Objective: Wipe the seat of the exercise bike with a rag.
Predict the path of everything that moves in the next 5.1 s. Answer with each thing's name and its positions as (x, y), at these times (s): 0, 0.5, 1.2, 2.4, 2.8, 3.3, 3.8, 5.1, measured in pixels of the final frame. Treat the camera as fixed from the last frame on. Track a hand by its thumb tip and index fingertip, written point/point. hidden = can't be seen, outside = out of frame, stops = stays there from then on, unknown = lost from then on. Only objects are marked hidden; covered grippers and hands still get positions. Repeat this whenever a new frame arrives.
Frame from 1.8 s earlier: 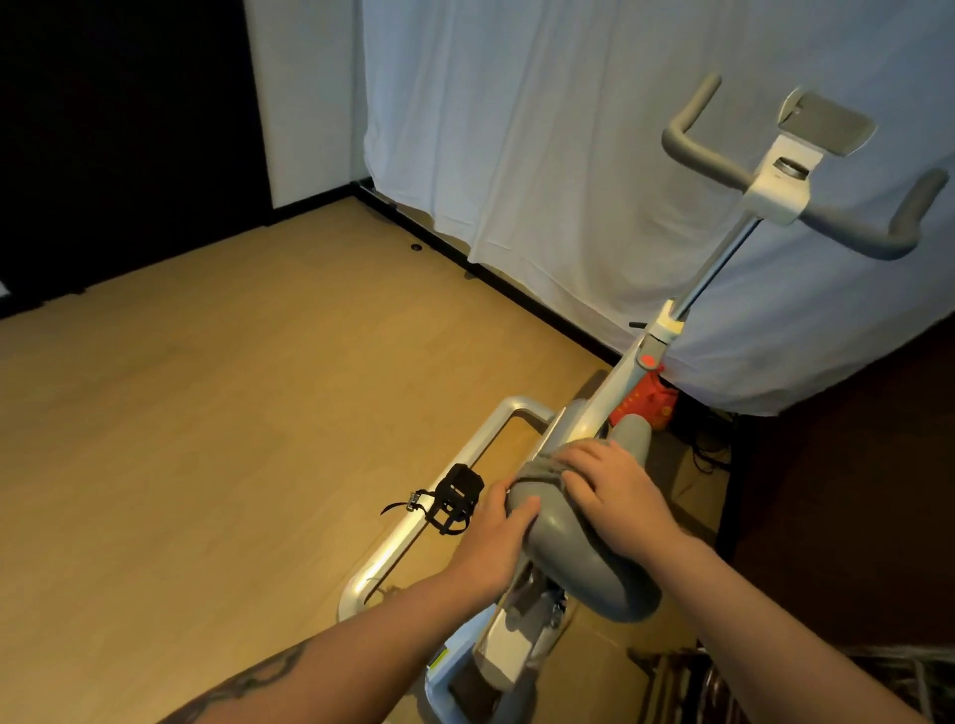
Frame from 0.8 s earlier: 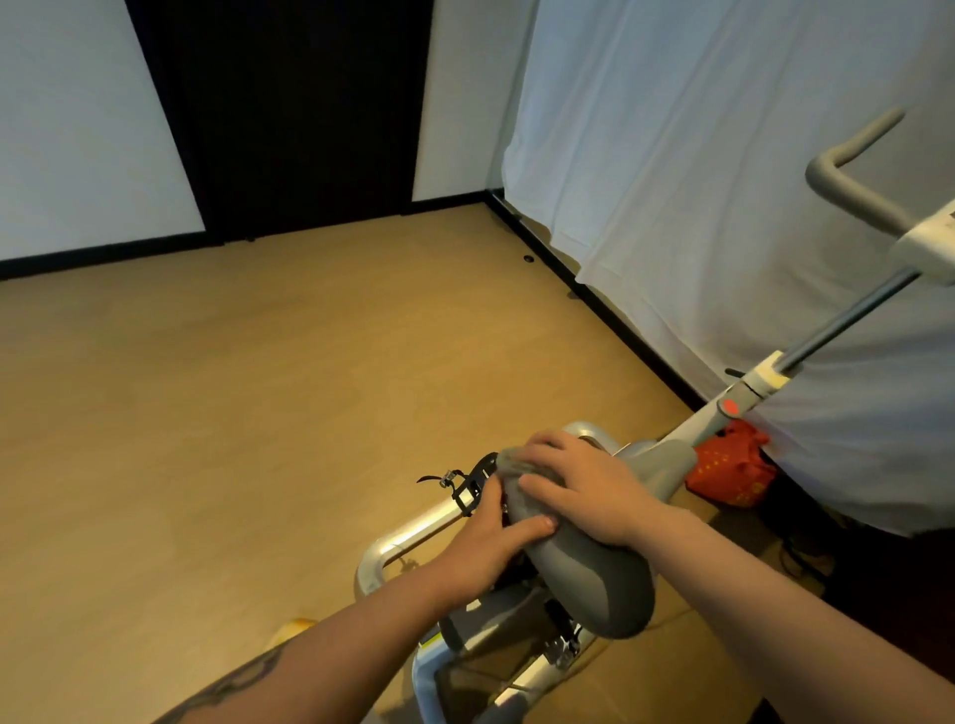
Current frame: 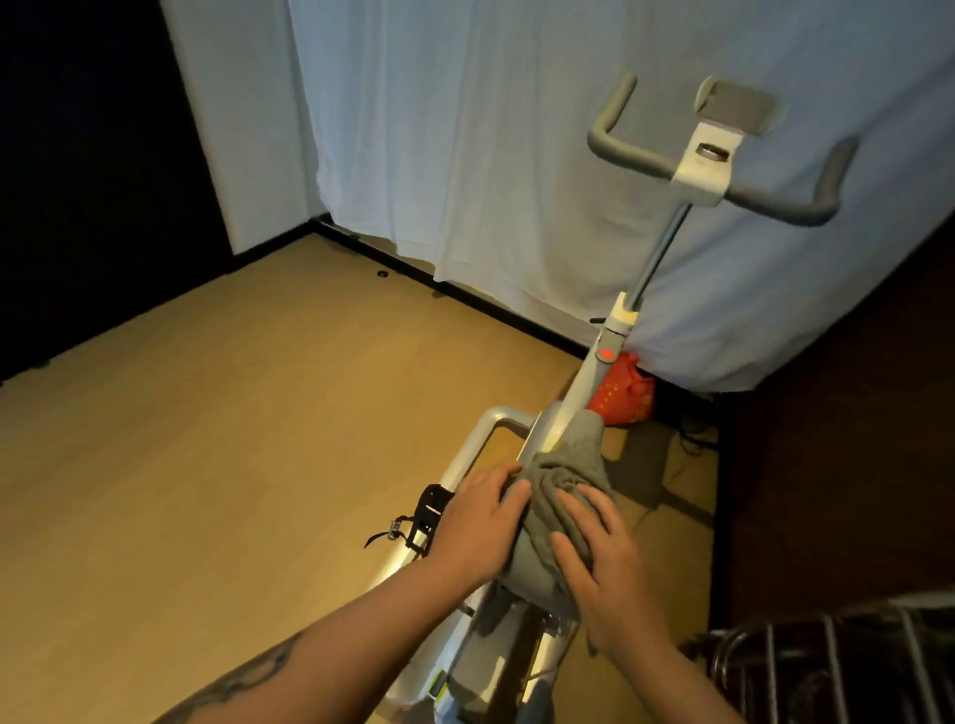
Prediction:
grey rag: (567, 490) (580, 495) (592, 498) (596, 518) (601, 543) (629, 574) (595, 530) (563, 421)
left hand: (528, 477)/(532, 465) (534, 466)/(546, 462) (530, 470)/(545, 463) (574, 480)/(577, 435) (569, 482)/(584, 449) (562, 491)/(587, 465) (559, 485)/(585, 465) (513, 472)/(526, 475)
right hand: (552, 528)/(555, 483) (556, 521)/(574, 483) (553, 518)/(586, 480) (587, 524)/(618, 509) (598, 542)/(623, 540) (640, 574)/(649, 579) (584, 523)/(616, 518) (560, 416)/(558, 406)

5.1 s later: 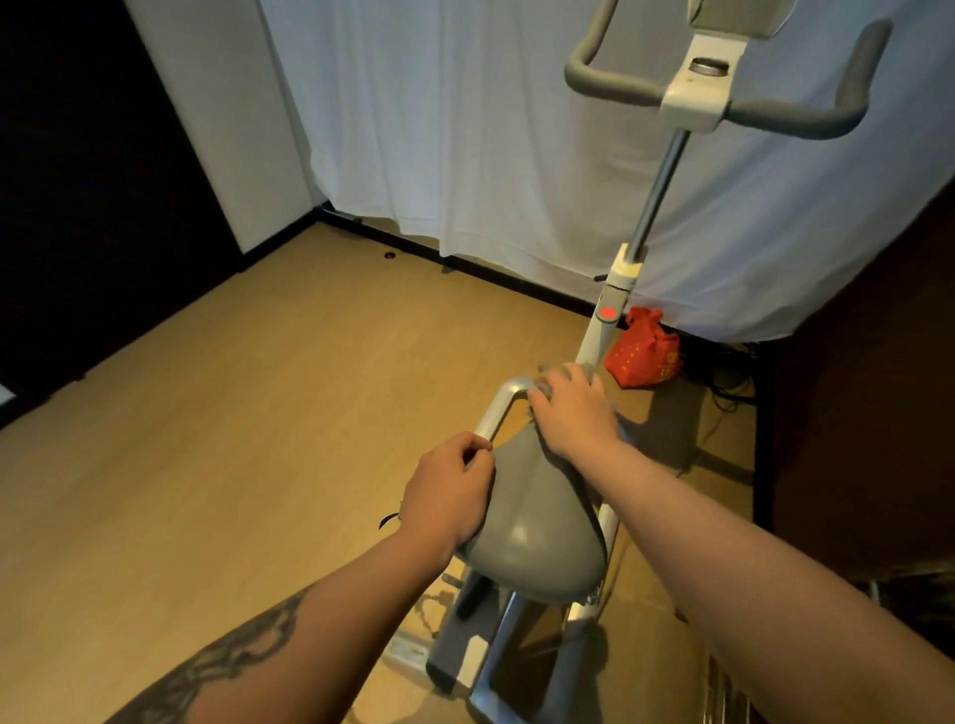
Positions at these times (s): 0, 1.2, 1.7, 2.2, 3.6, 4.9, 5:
grey rag: (545, 388) (436, 460) (430, 464) (529, 470) (574, 422) (547, 435) (544, 434)
left hand: (484, 448)/(499, 450) (402, 460)/(457, 469) (396, 439)/(449, 471) (485, 448)/(512, 462) (512, 422)/(523, 435) (491, 424)/(501, 448) (491, 423)/(501, 447)
right hand: (539, 383)/(540, 372) (424, 496)/(406, 484) (421, 515)/(418, 485) (523, 493)/(578, 478) (555, 422)/(597, 424) (554, 387)/(585, 393) (537, 393)/(587, 374)

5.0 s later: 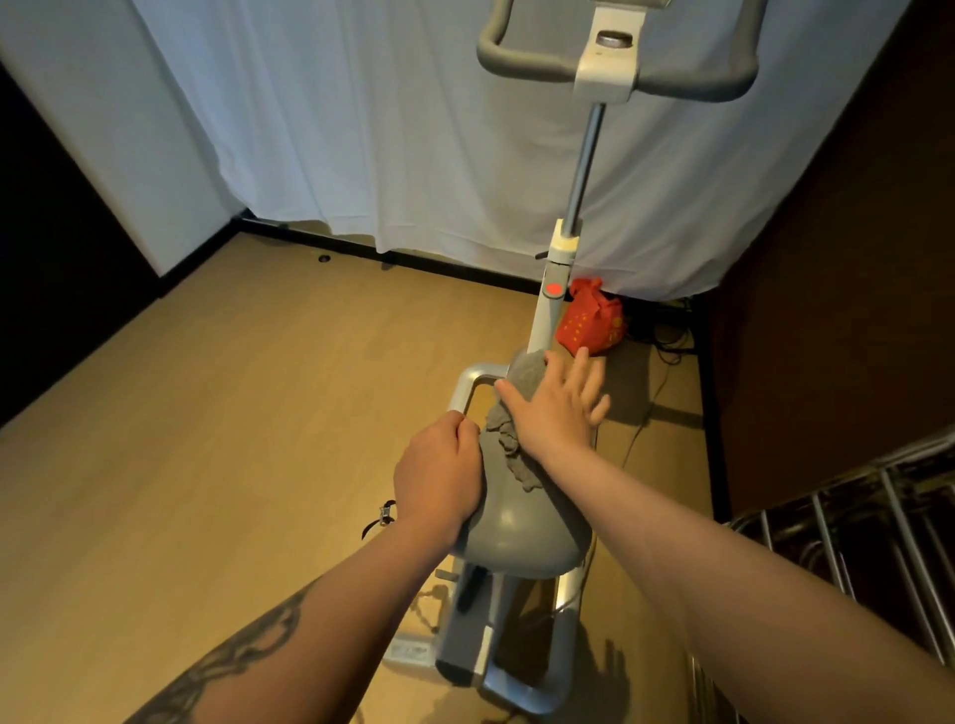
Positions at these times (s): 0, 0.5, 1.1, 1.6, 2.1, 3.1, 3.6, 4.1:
grey rag: (515, 418) (520, 429) (519, 416) (529, 426) (535, 446) (545, 496) (536, 496) (542, 435)
left hand: (462, 417)/(475, 439) (467, 416)/(477, 434) (473, 417)/(477, 437) (477, 417)/(480, 436) (473, 411)/(478, 434) (474, 414)/(480, 429) (492, 434)/(509, 441) (487, 436)/(504, 440)
right hand: (502, 380)/(546, 354) (551, 387)/(558, 380) (520, 352)/(530, 345) (546, 416)/(558, 376) (527, 491)/(524, 429) (521, 506)/(569, 475) (560, 475)/(568, 472) (519, 442)/(557, 409)

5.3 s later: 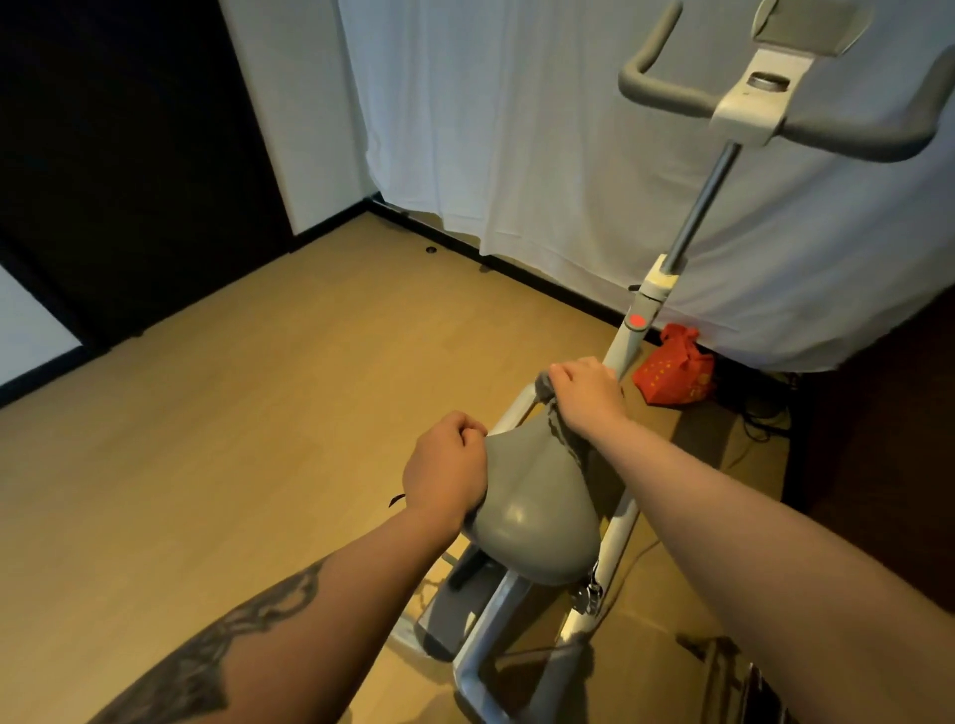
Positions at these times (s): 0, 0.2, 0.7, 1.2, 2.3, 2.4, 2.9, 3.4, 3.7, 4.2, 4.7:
grey rag: (555, 406) (552, 397) (566, 397) (546, 416) (497, 438) (537, 443) (543, 424) (569, 462) (555, 464) (556, 401) (522, 471)
left hand: (464, 428)/(487, 434) (462, 427)/(486, 433) (467, 427)/(488, 431) (450, 435)/(465, 447) (460, 423)/(480, 434) (477, 421)/(500, 418) (508, 412)/(531, 437) (546, 405)/(565, 387) (533, 392)/(560, 409) (488, 386)/(508, 423) (511, 371)/(541, 386)
right hand: (557, 370)/(547, 390) (556, 378)/(552, 381) (520, 424)/(501, 421) (473, 421)/(468, 429) (486, 487)/(508, 451) (521, 471)/(552, 446) (512, 446)/(533, 417) (554, 458)/(579, 454) (585, 421)/(599, 441) (520, 408)/(515, 403) (531, 420)/(517, 412)

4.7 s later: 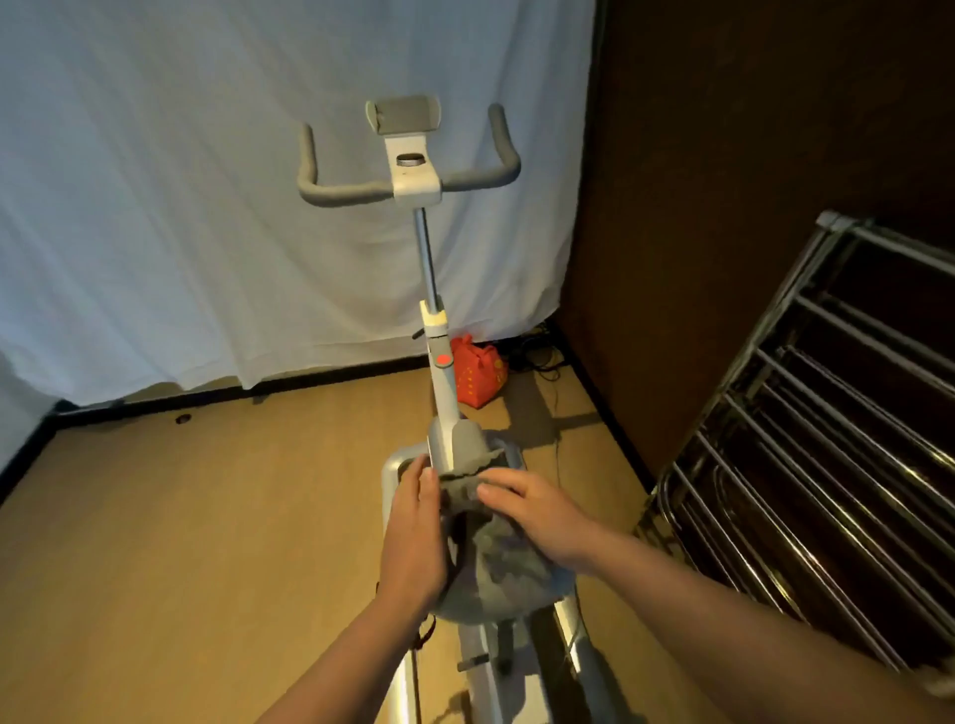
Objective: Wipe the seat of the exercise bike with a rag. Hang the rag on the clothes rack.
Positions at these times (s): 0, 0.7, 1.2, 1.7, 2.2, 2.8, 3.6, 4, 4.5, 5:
grey rag: (495, 530) (732, 523) outside outside outside outside outside outside outside outside
left hand: (430, 466)/(451, 459) (749, 469)/(739, 459) outside outside outside outside outside outside outside outside
right hand: (473, 488)/(455, 492) (843, 427)/(798, 452) outside outside outside outside outside outside outside outside

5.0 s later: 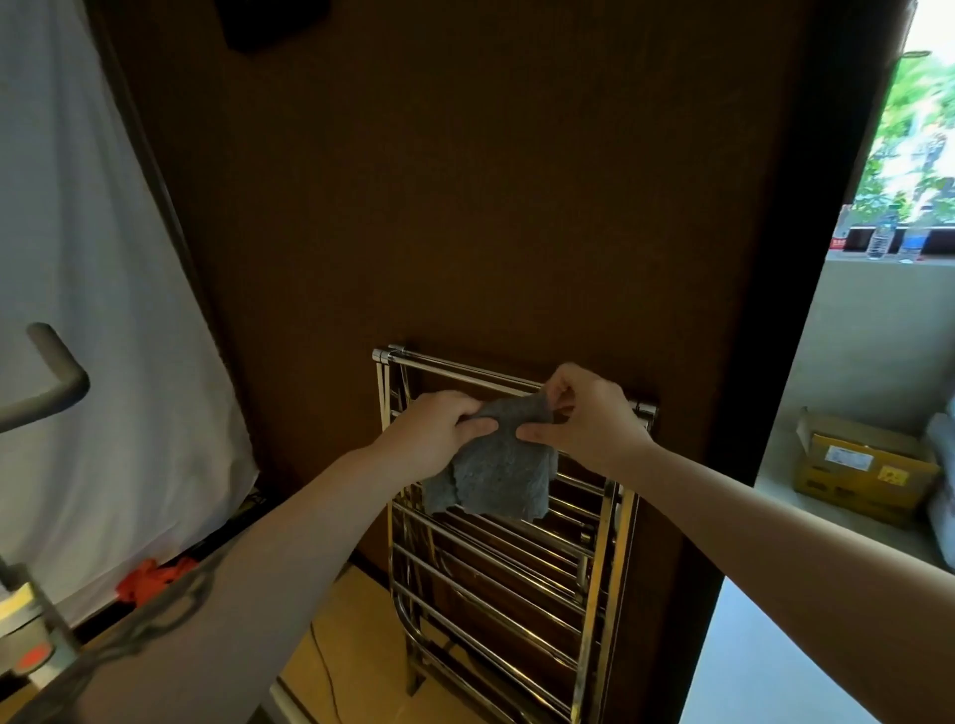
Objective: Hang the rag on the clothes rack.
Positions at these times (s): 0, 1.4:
grey rag: (495, 460) (591, 401)
left hand: (500, 419)/(494, 438) (573, 374)/(573, 360)
right hand: (520, 429)/(542, 400) (615, 377)/(615, 361)

